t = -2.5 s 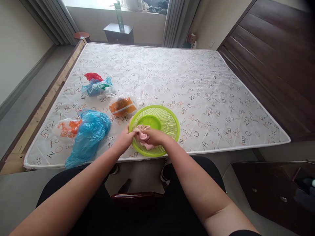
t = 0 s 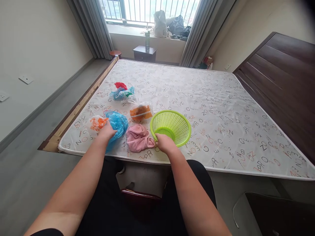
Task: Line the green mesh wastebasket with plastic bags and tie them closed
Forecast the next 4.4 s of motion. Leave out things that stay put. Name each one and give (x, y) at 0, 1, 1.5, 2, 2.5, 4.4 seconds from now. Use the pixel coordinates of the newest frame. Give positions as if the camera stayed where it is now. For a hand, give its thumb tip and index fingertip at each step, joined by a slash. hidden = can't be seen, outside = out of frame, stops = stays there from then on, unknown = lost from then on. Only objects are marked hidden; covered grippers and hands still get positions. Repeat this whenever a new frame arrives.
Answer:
blue drawstring plastic bag: (116, 125) (142, 131) (138, 133) (133, 134) (143, 131) (149, 134)
left hand: (117, 130)/(109, 122) (137, 118)/(138, 123) unknown
right hand: (156, 141)/(155, 140) (151, 129)/(150, 127) (134, 156)/(130, 159) (146, 127)/(146, 121) (152, 125)/(154, 125) (174, 115)/(159, 118)

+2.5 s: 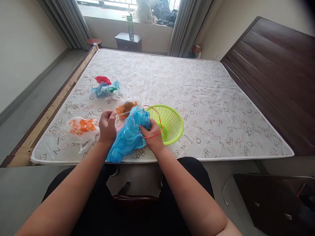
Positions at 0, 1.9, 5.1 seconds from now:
blue drawstring plastic bag: (129, 134) (134, 139) (169, 125)
left hand: (116, 113)/(117, 115) (117, 114)/(119, 115) (144, 134)/(152, 128)
right hand: (139, 125)/(141, 124) (162, 112)/(147, 116) unknown

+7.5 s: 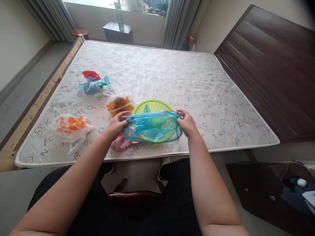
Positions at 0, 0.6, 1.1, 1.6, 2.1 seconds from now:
green mesh wastebasket: (154, 118) (154, 137) (153, 144) (151, 140) (152, 140)
blue drawstring plastic bag: (153, 127) (154, 138) (152, 144) stops
left hand: (130, 123)/(131, 114) (133, 126)/(135, 128) (139, 128)/(136, 131) unknown
right hand: (177, 121)/(176, 111) (177, 115)/(175, 115) (167, 121)/(165, 122) (168, 125)/(170, 122) (170, 129)/(170, 123)

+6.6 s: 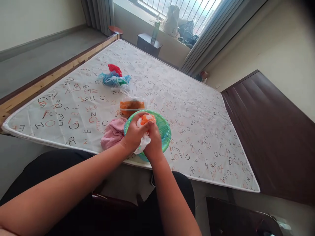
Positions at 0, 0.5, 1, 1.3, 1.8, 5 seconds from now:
green mesh wastebasket: (150, 134) (150, 134) (150, 134) (150, 134) (150, 134) (155, 148)
blue drawstring plastic bag: (155, 136) (155, 136) (155, 136) (155, 136) (155, 136) (153, 151)
white plastic bag with orange print: (145, 128) (148, 131) (149, 140) (152, 142) (148, 127) (118, 157)
left hand: (150, 119)/(146, 113) (152, 126)/(152, 118) (148, 123)/(155, 125) (153, 129)/(159, 139) (145, 118)/(146, 114) (140, 142)/(136, 145)
right hand: (141, 130)/(143, 119) (153, 132)/(153, 120) (144, 131)/(145, 138) (159, 129)/(155, 139) (155, 130)/(154, 127) (150, 143)/(149, 145)

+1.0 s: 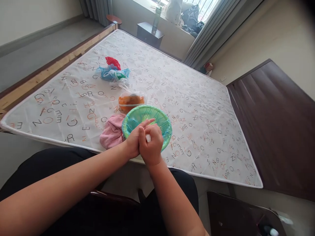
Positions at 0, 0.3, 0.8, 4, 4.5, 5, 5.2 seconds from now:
green mesh wastebasket: (147, 127) (147, 127) (147, 127) (155, 146) (154, 144) (157, 143) (157, 143)
blue drawstring plastic bag: (144, 124) (144, 124) (144, 124) (153, 149) (153, 145) (151, 154) (151, 154)
white plastic bag with orange print: (148, 138) (152, 140) (147, 124) (115, 156) (115, 156) (140, 120) (157, 126)
left hand: (148, 119)/(155, 121) (152, 126)/(159, 136) (143, 114)/(145, 109) (139, 139)/(136, 142) (138, 130)/(133, 135) unknown
right hand: (142, 128)/(144, 136) (158, 126)/(155, 137) (155, 127)/(154, 123) (150, 140)/(150, 142) (149, 144)/(147, 144) (142, 137)/(149, 117) (163, 132)/(164, 125)

